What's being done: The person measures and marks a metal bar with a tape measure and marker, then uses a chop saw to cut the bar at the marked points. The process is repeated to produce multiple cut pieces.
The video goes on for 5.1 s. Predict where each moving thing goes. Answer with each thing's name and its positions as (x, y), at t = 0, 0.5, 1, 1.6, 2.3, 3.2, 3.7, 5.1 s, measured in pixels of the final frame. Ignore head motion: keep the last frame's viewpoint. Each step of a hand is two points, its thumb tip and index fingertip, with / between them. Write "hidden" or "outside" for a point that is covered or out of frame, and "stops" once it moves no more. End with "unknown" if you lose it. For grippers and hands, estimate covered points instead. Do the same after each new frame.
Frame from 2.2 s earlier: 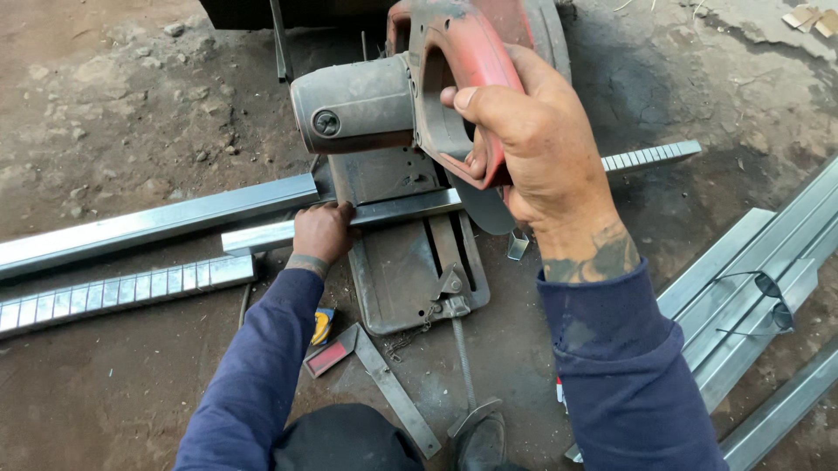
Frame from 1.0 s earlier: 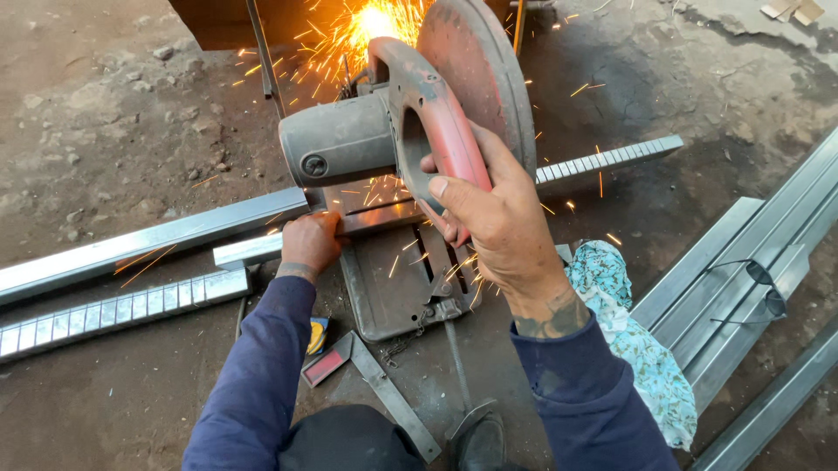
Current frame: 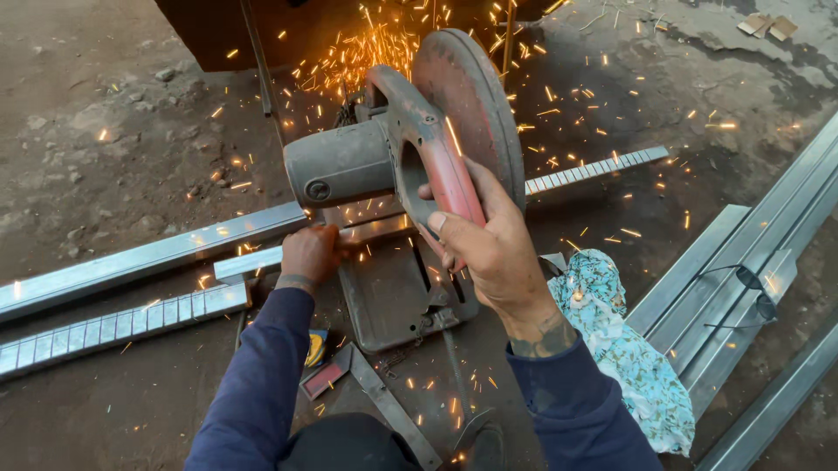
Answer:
red and grey chop saw: (411, 144) (399, 124) (387, 119) (389, 129) (399, 141) (409, 141) (407, 142) (389, 114)
notched square steel tube: (395, 225) (402, 223) (410, 223) (404, 224) (398, 225) (397, 225) (394, 224) (412, 220)
left hand: (348, 249)/(330, 241) (332, 257)/(321, 245) (340, 257)/(330, 242) (341, 257)/(329, 244) (333, 252)/(330, 242) (325, 253)/(330, 245) (337, 246)/(331, 240) (338, 251)/(332, 235)
right hand: (433, 213)/(434, 157) (414, 139)/(414, 108) (403, 117)/(410, 102) (417, 153)/(414, 121) (430, 187)/(426, 144) (431, 202)/(433, 150) (433, 207)/(434, 152) (399, 108)/(406, 94)

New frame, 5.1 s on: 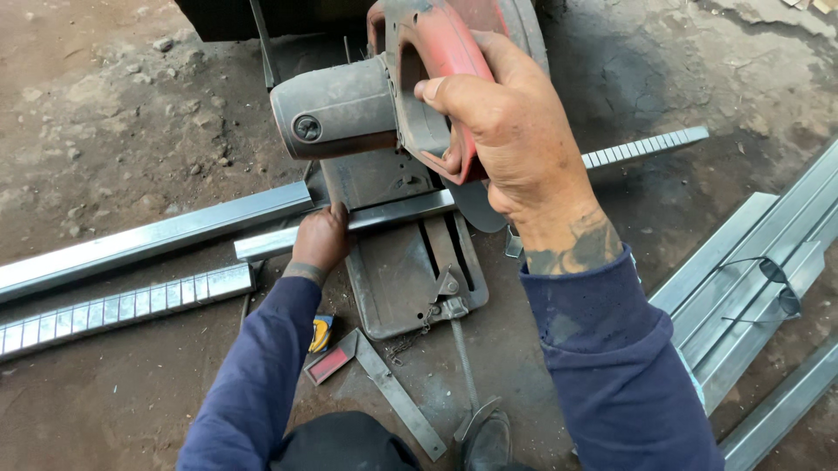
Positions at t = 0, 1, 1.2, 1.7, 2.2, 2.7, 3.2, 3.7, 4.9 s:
red and grey chop saw: (411, 92) (425, 116) (425, 116) (424, 122) (417, 125) (419, 128) (419, 128) (411, 102) (407, 112)
notched square steel tube: (424, 204) (412, 209) (412, 209) (410, 210) (405, 210) (410, 209) stops
right hand: (423, 85)/(429, 69) (448, 149)/(445, 98) (448, 159)/(444, 105) (449, 172)/(445, 115) (449, 184)/(443, 121) (453, 195)/(453, 129) (451, 201)/(452, 134) (438, 125)/(436, 81) (441, 163)/(437, 112)

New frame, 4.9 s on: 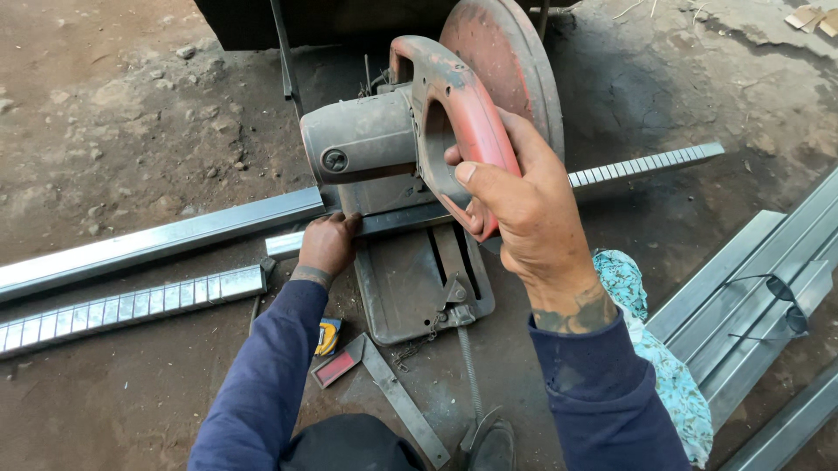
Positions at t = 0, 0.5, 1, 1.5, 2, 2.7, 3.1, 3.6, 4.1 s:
red and grey chop saw: (433, 120) (434, 127) (441, 132) (443, 134) (442, 124) (434, 103) (435, 103) (437, 106) (444, 108)
right hand: (465, 169)/(460, 121) (469, 182)/(464, 132) (470, 196)/(467, 138) (469, 201)/(471, 144) (467, 167)/(468, 112) (453, 108)/(455, 66) (451, 101)/(449, 79) (450, 110)/(450, 89) (455, 111)/(452, 101)

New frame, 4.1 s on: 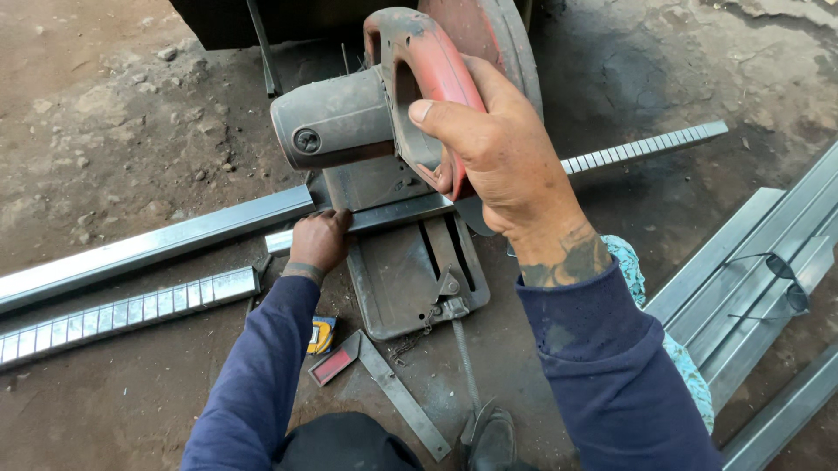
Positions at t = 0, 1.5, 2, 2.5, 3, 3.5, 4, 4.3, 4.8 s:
red and grey chop saw: (409, 102) (417, 124) (422, 123) (422, 125) (419, 120) (410, 98) (399, 92) (403, 92) (408, 119)
notched square steel tube: (424, 207) (409, 212) (407, 212) (406, 211) (411, 209) (427, 206) (429, 210) (431, 207) (418, 210)
left hand: (352, 241)/(342, 225) (342, 239)/(341, 228) (347, 238)/(343, 223) (355, 241)/(342, 225) (346, 232)/(341, 225) (340, 244)/(322, 231) (338, 244)/(332, 233) (339, 242)/(336, 227) (350, 247)/(344, 220)
right hand: (417, 105)/(418, 94) (439, 179)/(439, 123) (442, 183)/(444, 121) (443, 192)/(447, 129) (440, 178)/(443, 108) (420, 100)/(414, 85) (405, 79)/(411, 74) (414, 89)/(415, 80) (436, 160)/(431, 109)

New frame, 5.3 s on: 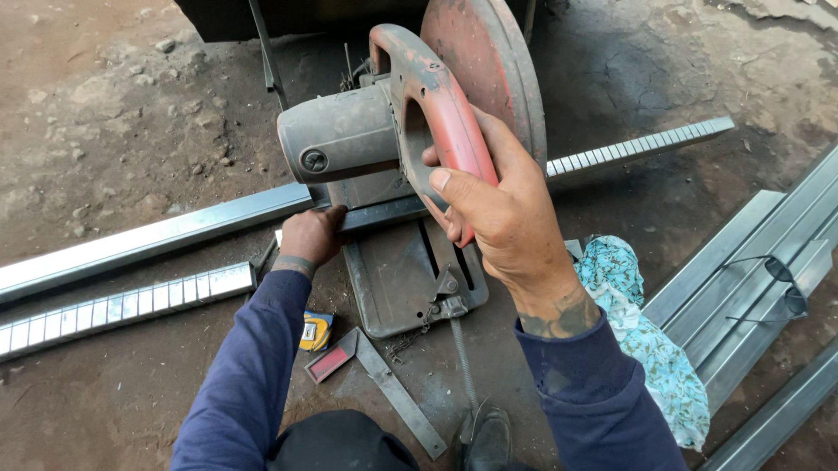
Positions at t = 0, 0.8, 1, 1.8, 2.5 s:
red and grey chop saw: (414, 118) (416, 117) (419, 117) (405, 102) (395, 84)
notched square steel tube: (411, 208) (410, 207) (412, 208) (416, 203) (429, 203)
right hand: (440, 176)/(437, 118) (441, 186)/(442, 121) (445, 188)/(446, 122) (430, 134)/(435, 76) (406, 77)/(411, 64)

